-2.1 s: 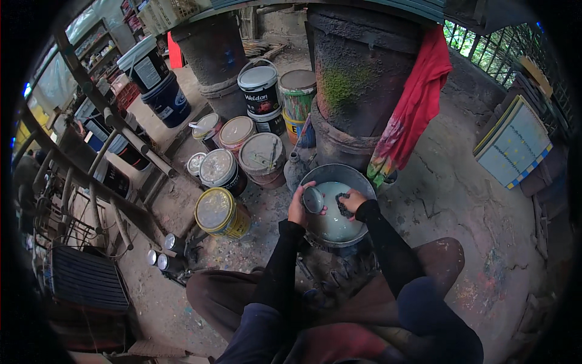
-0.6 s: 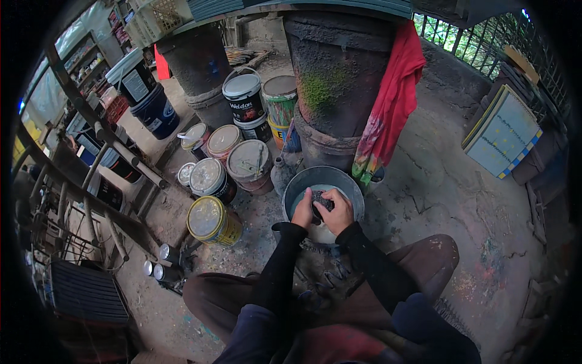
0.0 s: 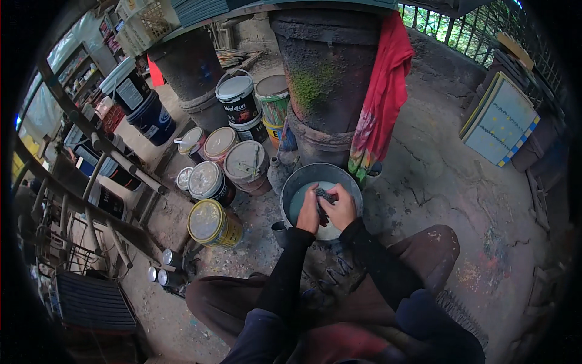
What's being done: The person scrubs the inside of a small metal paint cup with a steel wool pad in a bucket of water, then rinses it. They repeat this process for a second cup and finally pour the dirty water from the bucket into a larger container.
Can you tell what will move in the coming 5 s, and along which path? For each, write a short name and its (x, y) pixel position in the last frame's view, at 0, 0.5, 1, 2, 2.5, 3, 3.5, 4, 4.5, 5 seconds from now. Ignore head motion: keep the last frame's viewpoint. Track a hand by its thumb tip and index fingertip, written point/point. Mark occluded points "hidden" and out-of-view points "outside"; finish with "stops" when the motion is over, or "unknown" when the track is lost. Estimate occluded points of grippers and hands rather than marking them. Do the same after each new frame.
small round metal paint cup lid: (322, 211) (318, 209) (324, 210) (324, 214) (310, 209) (324, 206) (304, 201) (318, 207) (327, 211) (324, 213)
dark steel wool pad: (325, 195) (326, 198) (331, 196) (330, 198) (317, 211) (330, 197) (343, 184) (337, 200) (333, 211) (331, 204)
left hand: (313, 192)/(316, 184) (308, 194)/(314, 187) (314, 191)/(323, 184) (311, 195)/(322, 190) (302, 191)/(320, 191) (312, 192)/(320, 184) (291, 186)/(310, 185) (319, 213)/(313, 202) (329, 204)/(328, 203) (318, 195)/(329, 201)
right hand: (321, 198)/(331, 194) (320, 200)/(329, 195) (325, 196)/(335, 193) (324, 205)/(332, 199) (318, 214)/(323, 205) (324, 201)/(333, 198) (340, 191)/(345, 181) (336, 224)/(336, 218) (332, 219)/(334, 211) (326, 208)/(333, 200)

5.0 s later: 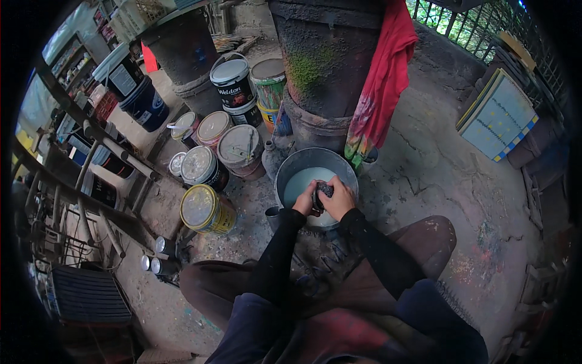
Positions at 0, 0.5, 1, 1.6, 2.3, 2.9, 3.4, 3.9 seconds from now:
small round metal paint cup lid: (317, 199) (314, 201) (321, 203) (322, 202) (313, 201) (308, 192) (316, 193) (315, 205)
dark steel wool pad: (325, 189) (320, 196) (327, 192) (328, 190) (319, 201) (337, 179) (335, 184) (326, 193)
left hand: (311, 180)/(323, 186) (305, 185)/(316, 185) (312, 190)/(319, 182) (310, 189)/(317, 179) (303, 183)/(318, 180) (293, 177)/(315, 173) (323, 198)/(317, 184) (317, 212)/(315, 193)
right hand: (319, 194)/(327, 185) (317, 198)/(324, 189) (322, 196)/(328, 188) (321, 197)/(327, 189) (319, 204)/(320, 193) (334, 184)/(337, 171) (328, 181)/(331, 176) (316, 197)/(319, 191)

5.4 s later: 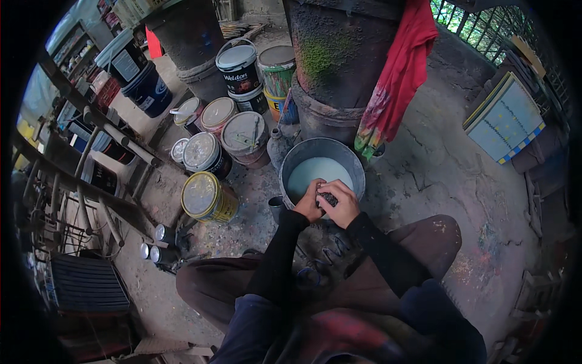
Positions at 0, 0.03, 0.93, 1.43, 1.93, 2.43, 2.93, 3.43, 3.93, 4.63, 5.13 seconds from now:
dark steel wool pad: (328, 198) (331, 196) (333, 192) (340, 176) (333, 177) (326, 179) (333, 178) (332, 184) (329, 197) stops
right hand: (324, 190)/(326, 184) (325, 190)/(327, 184) (327, 191)/(329, 185) (330, 179)/(334, 175) (324, 174)/(328, 175) (319, 187)/(320, 179) (323, 183)/(326, 176) (320, 190)/(322, 183) (323, 194)/(325, 187) stops

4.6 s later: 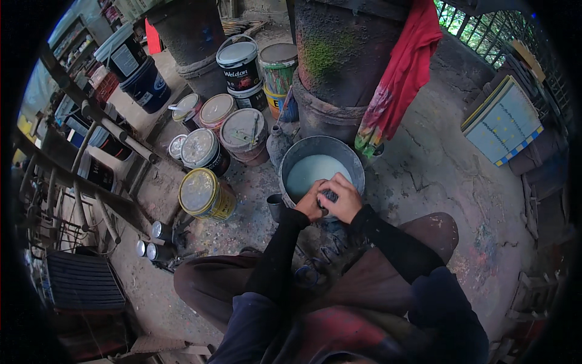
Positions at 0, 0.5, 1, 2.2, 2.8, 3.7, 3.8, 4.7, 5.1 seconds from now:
small round metal paint cup lid: (322, 202) (322, 201) (321, 198) (326, 192) (319, 198) (325, 195) (323, 198) (298, 181) (305, 177)
dark steel wool pad: (329, 196) (329, 195) (332, 190) (337, 182) (330, 195) (336, 183) (333, 193) (335, 175) (335, 168)
left hand: (327, 209)/(326, 178) (328, 206)/(330, 176) (327, 206)/(326, 175) (328, 208)/(328, 176) (325, 207)/(326, 177) (331, 208)/(327, 178) (330, 208)/(326, 178) (274, 163)/(315, 173) (291, 163)/(315, 170)
right hand: (326, 189)/(328, 183) (324, 193)/(326, 186) (326, 189)/(328, 183) (327, 189)/(330, 181) (326, 192)/(329, 184) (326, 189)/(329, 182) (325, 193)/(327, 185) (328, 201)/(334, 196) (330, 168)/(331, 164)

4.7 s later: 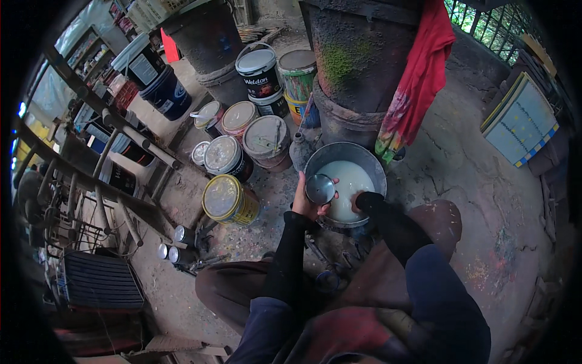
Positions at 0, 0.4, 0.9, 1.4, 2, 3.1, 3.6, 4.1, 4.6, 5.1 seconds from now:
small round metal paint cup lid: (320, 188) (328, 185) (335, 190) (334, 185) (328, 195) (344, 191) (341, 186) (335, 193) (333, 190) (337, 184)
dark steel wool pad: (356, 182) (357, 174) (345, 181) (353, 173) (332, 190) (355, 180) (354, 176) (341, 186) (339, 183) (353, 172)
left hand: (296, 171)/(337, 180) (313, 171)/(337, 177) (324, 170)/(346, 182) (326, 173)/(328, 178) (313, 174)/(345, 175) (329, 173)/(347, 173) (320, 171)/(345, 170) (318, 175)/(346, 173) (317, 176)/(342, 170) (325, 173)/(338, 167)
right hand: (350, 207)/(356, 202) (352, 175)/(353, 171) (341, 188)/(343, 176) (349, 168)/(352, 161) (334, 186)/(341, 178) (350, 178)/(358, 173) (348, 178)/(356, 172) (339, 183)/(343, 168) (333, 183)/(336, 167) (344, 172)/(351, 159)

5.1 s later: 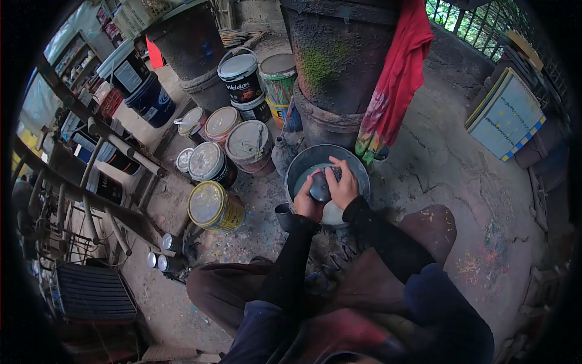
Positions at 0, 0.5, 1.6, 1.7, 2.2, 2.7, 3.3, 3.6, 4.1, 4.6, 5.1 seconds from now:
small round metal paint cup lid: (319, 187) (316, 183) (315, 191) (316, 190) (317, 183) (317, 186) (325, 188) (324, 193) (307, 179) (314, 185) (321, 192)
dark steel wool pad: (334, 174) (331, 183) (326, 182) (328, 182) (335, 182) (332, 181) (341, 187) (336, 185) (330, 187) (332, 183) (335, 177)
left hand: (306, 176)/(320, 170) (288, 175)/(314, 167) (299, 175)/(326, 174) (297, 176)/(323, 174) (304, 173)/(319, 167) (304, 173)/(321, 169) (311, 171)/(320, 173) (314, 173)/(331, 182) (320, 175)/(313, 177) (326, 197)/(319, 191) (331, 199)/(319, 181)
right hand: (325, 174)/(331, 161) (322, 181)/(326, 172) (320, 181)/(322, 168) (311, 191)/(312, 177) (329, 176)/(335, 168) (323, 181)/(328, 172) (337, 167)/(335, 172) (331, 171)/(329, 175) (329, 190)/(336, 187) (334, 209)/(333, 204) (337, 183)/(336, 176)

